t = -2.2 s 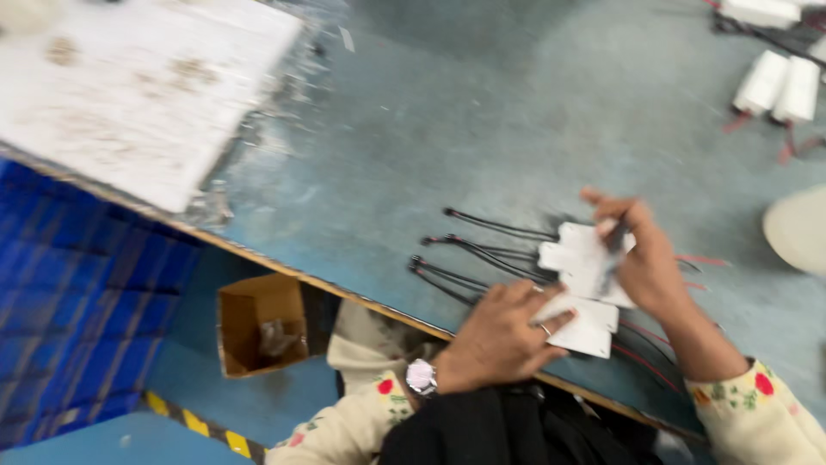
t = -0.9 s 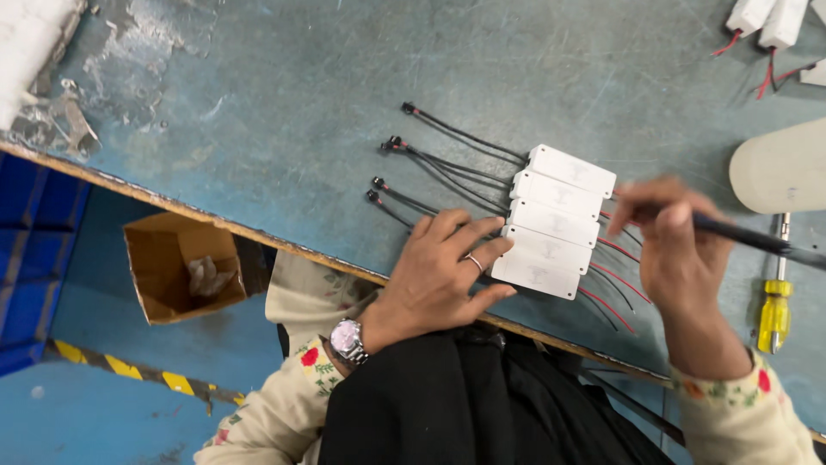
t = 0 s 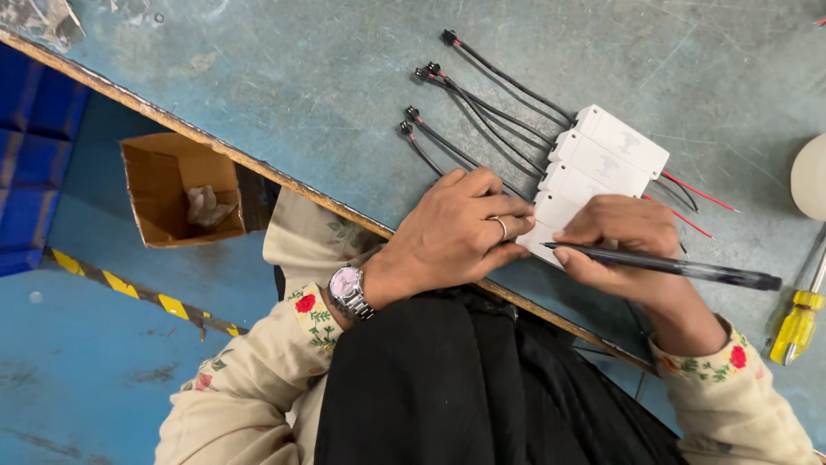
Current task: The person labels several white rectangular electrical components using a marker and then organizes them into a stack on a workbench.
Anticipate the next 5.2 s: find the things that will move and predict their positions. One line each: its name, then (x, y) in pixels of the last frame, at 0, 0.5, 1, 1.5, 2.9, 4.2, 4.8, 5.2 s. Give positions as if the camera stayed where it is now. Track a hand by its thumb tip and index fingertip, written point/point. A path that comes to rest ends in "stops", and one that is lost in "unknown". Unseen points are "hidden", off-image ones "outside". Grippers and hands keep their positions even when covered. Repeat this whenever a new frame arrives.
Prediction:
black marker pen: (665, 265) (644, 262) (633, 270) (634, 272) (638, 270) (657, 239) (650, 238) (651, 235)
right hand: (557, 247)/(564, 239) (538, 250)/(552, 246) (533, 247)/(543, 241) (533, 254)/(546, 246) (536, 245)/(552, 243) (557, 230)/(573, 227) (545, 230)/(565, 224) (551, 227)/(569, 225)

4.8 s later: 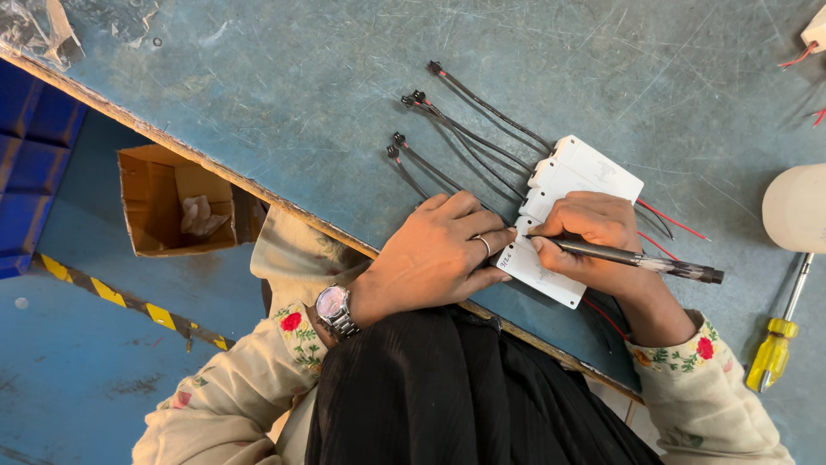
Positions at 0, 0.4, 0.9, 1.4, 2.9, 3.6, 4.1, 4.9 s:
black marker pen: (629, 257) (630, 255) (636, 251) (633, 252) (654, 223) (636, 235) stops
left hand: (501, 281)/(512, 237) (498, 281)/(509, 237) (500, 282)/(511, 236) (499, 283)/(510, 236) (495, 231)/(518, 208) stops
right hand: (528, 244)/(548, 239) (535, 241)/(552, 239) (540, 237)/(552, 236) (542, 232)/(556, 232) (564, 215)/(571, 211) (546, 223)/(555, 217) (544, 224)/(555, 218) (548, 225)/(560, 223)

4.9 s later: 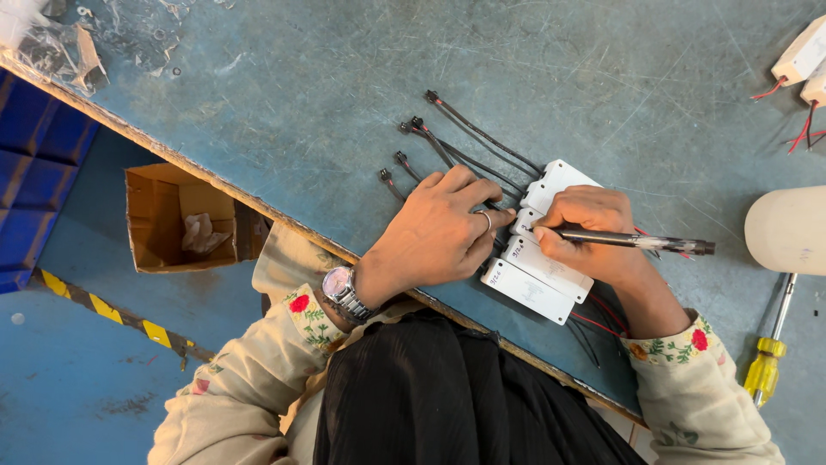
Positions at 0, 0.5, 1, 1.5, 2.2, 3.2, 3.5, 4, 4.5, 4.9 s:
black marker pen: (625, 239) (623, 239) (626, 238) (690, 213) (631, 213) (629, 213) (636, 214) (636, 215) (634, 211) (653, 194)
left hand: (490, 234)/(511, 216) (491, 235)/(509, 216) (491, 233)/(509, 216) (495, 221)/(514, 184) (511, 231)/(515, 190) (503, 222)/(517, 189) (505, 222)/(519, 190) stops
right hand: (540, 231)/(551, 229) (539, 225)/(554, 225) (541, 219)/(557, 221) (583, 202)/(585, 205) (544, 205)/(554, 200) (545, 203)/(557, 202) (548, 204)/(558, 201) (548, 201)/(561, 200) (551, 197)/(559, 197) (563, 187)/(567, 191)

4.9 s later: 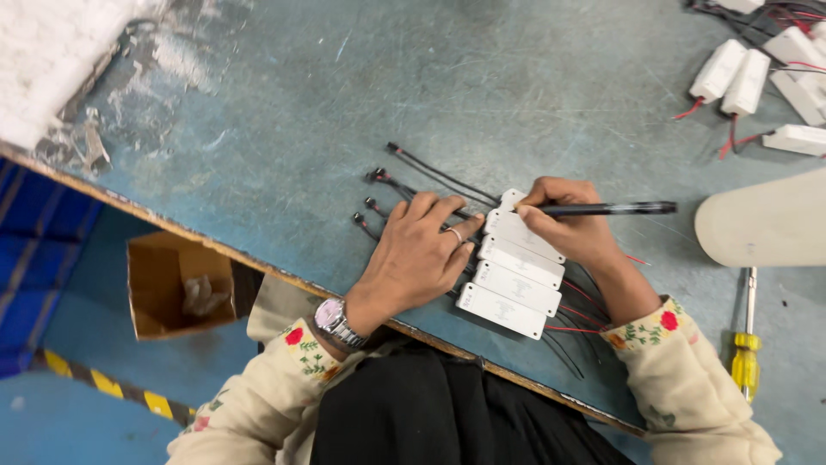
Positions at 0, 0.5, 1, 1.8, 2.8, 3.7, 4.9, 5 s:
black marker pen: (598, 208) (581, 231) (596, 226) (613, 217) (610, 216) stops
white wired LED driver: (514, 200) (514, 200) (534, 227) (542, 224) (528, 210) (526, 208) (536, 215) (539, 216)
left hand: (468, 249)/(479, 217) (494, 201)/(493, 194) (507, 211)/(513, 197) (516, 216)/(523, 192) stops
right hand: (520, 212)/(524, 215) (537, 210)/(529, 198) (560, 218)/(549, 201) (544, 213)/(545, 211) (537, 210)/(538, 207) (534, 212)/(536, 209) (537, 206)/(540, 207) (536, 205)/(540, 207)

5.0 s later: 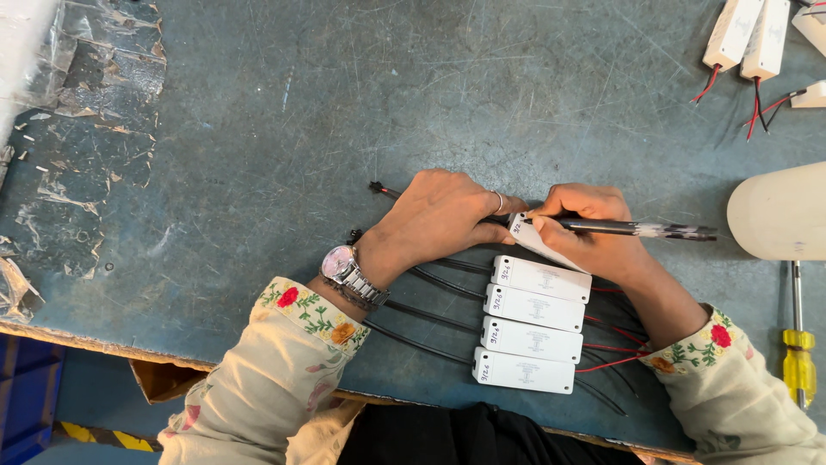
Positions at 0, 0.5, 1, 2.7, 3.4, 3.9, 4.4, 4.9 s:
black marker pen: (623, 227) (628, 221) (715, 193) (678, 189) (576, 239) (564, 236) (511, 111) (517, 108)
black marker cap: hidden hidden hidden hidden (452, 133) (504, 175) hidden hidden
translucent plastic bottle: (781, 213) (781, 213) (781, 213) (781, 213) (781, 213) (781, 213) (781, 213) outside
yellow-handled screwdriver: (798, 338) (798, 338) (798, 338) (798, 338) (798, 338) (798, 338) (798, 338) outside
left hand: (510, 242)/(524, 209) (508, 243)/(523, 209) (452, 356)/(482, 213) outside (452, 108)/(455, 78) (516, 144)/(549, 143) (497, 85)/(494, 125) (527, 130)/(479, 171)
right hand: (539, 222)/(544, 223) (543, 219)/(546, 220) (619, 160)/(611, 161) (605, 156)/(599, 151) (539, 217)/(557, 206) (532, 221)/(551, 210) (644, 145)/(744, 96) (799, 171)/outside

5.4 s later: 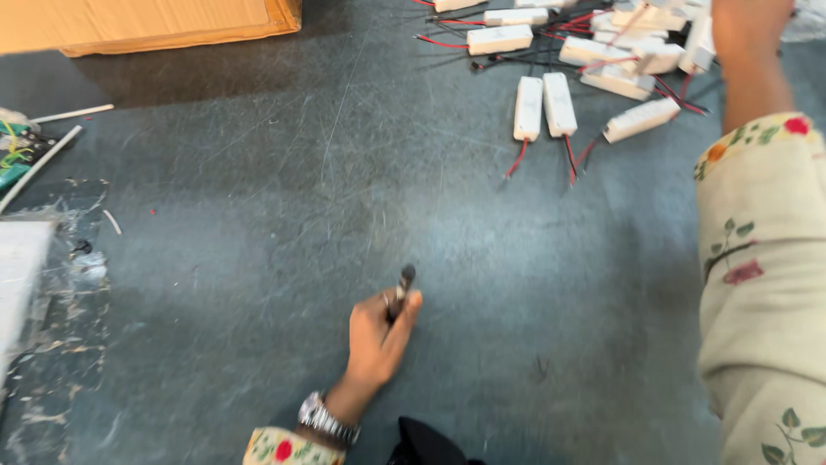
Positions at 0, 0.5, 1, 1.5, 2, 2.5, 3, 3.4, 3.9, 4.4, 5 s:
black marker pen: (400, 297) (400, 305) (478, 421) (238, 434) (278, 441) outside stops
translucent plastic bottle: (786, 249) (791, 256) (795, 265) (795, 265) (795, 265) (795, 265) (795, 265) (795, 265) (795, 265) (795, 265) hidden
yellow-handled screwdriver: (811, 346) (823, 357) outside stops
white wired LED driver: (528, 108) (528, 108) (431, 234) (340, 316) stops
white wired LED driver: (559, 103) (559, 103) (475, 265) (399, 380) (399, 380) (399, 380) (443, 332) (452, 403) outside outside outside
white wired LED driver: (641, 119) (641, 119) (561, 235) (458, 438) (458, 438) (458, 438) (458, 438) (458, 438) (458, 438) (517, 365) (526, 317)
white wired LED driver: hidden hidden hidden (452, 236) (533, 237) outside outside outside outside outside outside
white wired LED driver: hidden hidden (523, 259) (448, 366) (448, 366) (448, 366) (448, 366) (448, 366) (447, 335) (514, 275) (433, 437)
white wired LED driver: hidden hidden (491, 225) (419, 328) stops
white wired LED driver: hidden hidden (609, 348) outside stops
white wired LED driver: hidden hidden (719, 203) (636, 352) stops
white wired LED driver: (499, 40) (499, 40) (413, 98) (312, 201) stops
white wired LED driver: (516, 17) (516, 17) (449, 77) (347, 188) stops
bunch of white LED drivers: (629, 45) (632, 45) (515, 198) (431, 306) stops
left hand: (415, 295)/(398, 322) (418, 321)/(404, 336) (477, 329)/(485, 304) (313, 361)/(309, 345) (317, 395)/(303, 368) outside/(343, 464) outside/(416, 455) outside outside/(437, 459) outside/(440, 453) outside/(445, 452)
right hand: (704, 20)/(717, 2) (624, 36)/(636, 31) (488, 141)/(501, 142) (486, 244)/(436, 219) (514, 264)/(530, 202) (444, 445)/(424, 394) (461, 329)/(464, 290) (483, 396)/(472, 360) (466, 348)/(460, 313) (518, 278)/(527, 238) (457, 405)/(450, 382)

